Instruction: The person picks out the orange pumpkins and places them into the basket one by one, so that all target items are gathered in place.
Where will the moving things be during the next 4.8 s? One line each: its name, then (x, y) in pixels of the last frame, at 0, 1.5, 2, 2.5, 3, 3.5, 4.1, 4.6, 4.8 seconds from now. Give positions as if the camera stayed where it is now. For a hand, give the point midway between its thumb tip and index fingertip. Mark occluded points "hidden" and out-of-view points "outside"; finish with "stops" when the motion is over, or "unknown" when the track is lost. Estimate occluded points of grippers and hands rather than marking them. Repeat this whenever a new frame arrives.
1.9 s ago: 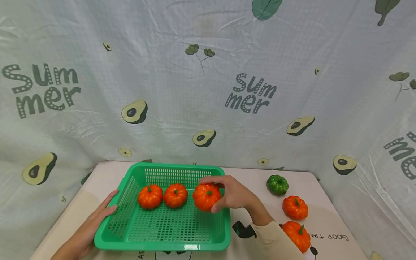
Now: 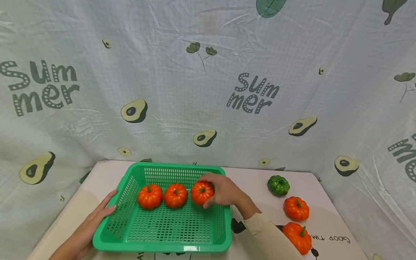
right hand: (197, 194) (197, 199) (197, 197) (197, 191) (219, 181) (255, 186) (296, 211) (303, 228) (298, 230)

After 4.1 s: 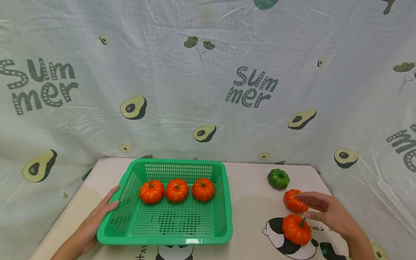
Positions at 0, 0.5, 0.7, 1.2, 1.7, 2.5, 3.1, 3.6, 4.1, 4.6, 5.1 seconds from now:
orange pumpkin with long stem: (296, 230) (296, 230) (296, 229) (289, 227) (279, 222) (258, 210) (240, 206) (225, 204) (213, 204) (202, 205) (190, 205)
right hand: (296, 203) (303, 220) (298, 222) (290, 223) (279, 218) (259, 206) (243, 202) (227, 200) (215, 200) (204, 199) (192, 200)

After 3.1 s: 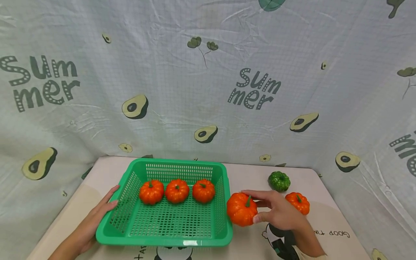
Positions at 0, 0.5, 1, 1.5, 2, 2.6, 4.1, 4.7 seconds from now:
orange pumpkin with long stem: (242, 209) (227, 207) (215, 206) (204, 207) (192, 206) (180, 209) (160, 214) (155, 215)
right hand: (243, 204) (228, 202) (215, 201) (204, 201) (192, 201) (180, 204) (160, 208) (156, 210)

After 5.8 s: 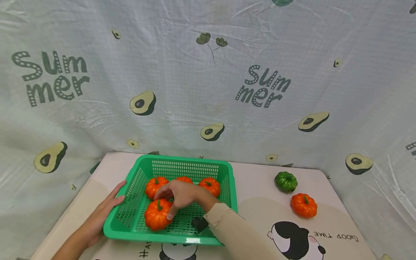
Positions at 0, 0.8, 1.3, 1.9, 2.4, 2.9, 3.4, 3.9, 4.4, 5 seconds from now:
right hand: (158, 209) (158, 210) (159, 212) (159, 212) (160, 206) (181, 186) (214, 176) (252, 173) (290, 179) (303, 198)

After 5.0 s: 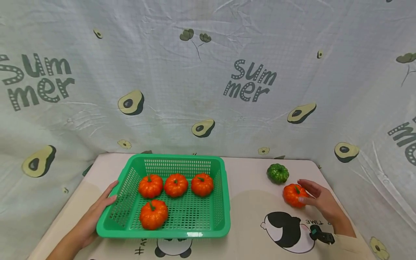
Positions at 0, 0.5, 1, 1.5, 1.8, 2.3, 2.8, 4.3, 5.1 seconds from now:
orange pumpkin: (295, 196) (293, 197) (288, 197) (277, 192) (267, 188) (245, 184) (229, 184) (197, 197) (193, 203)
right hand: (294, 189) (293, 194) (287, 194) (277, 189) (266, 186) (246, 181) (230, 182) (197, 194) (192, 202)

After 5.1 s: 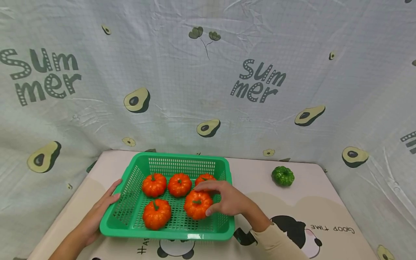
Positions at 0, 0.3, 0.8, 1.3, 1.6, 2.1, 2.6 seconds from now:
orange pumpkin: (198, 204) (197, 206) (198, 210) (194, 213) (193, 214) stops
right hand: (196, 202) (195, 205) (196, 207) (191, 210) (190, 211) stops

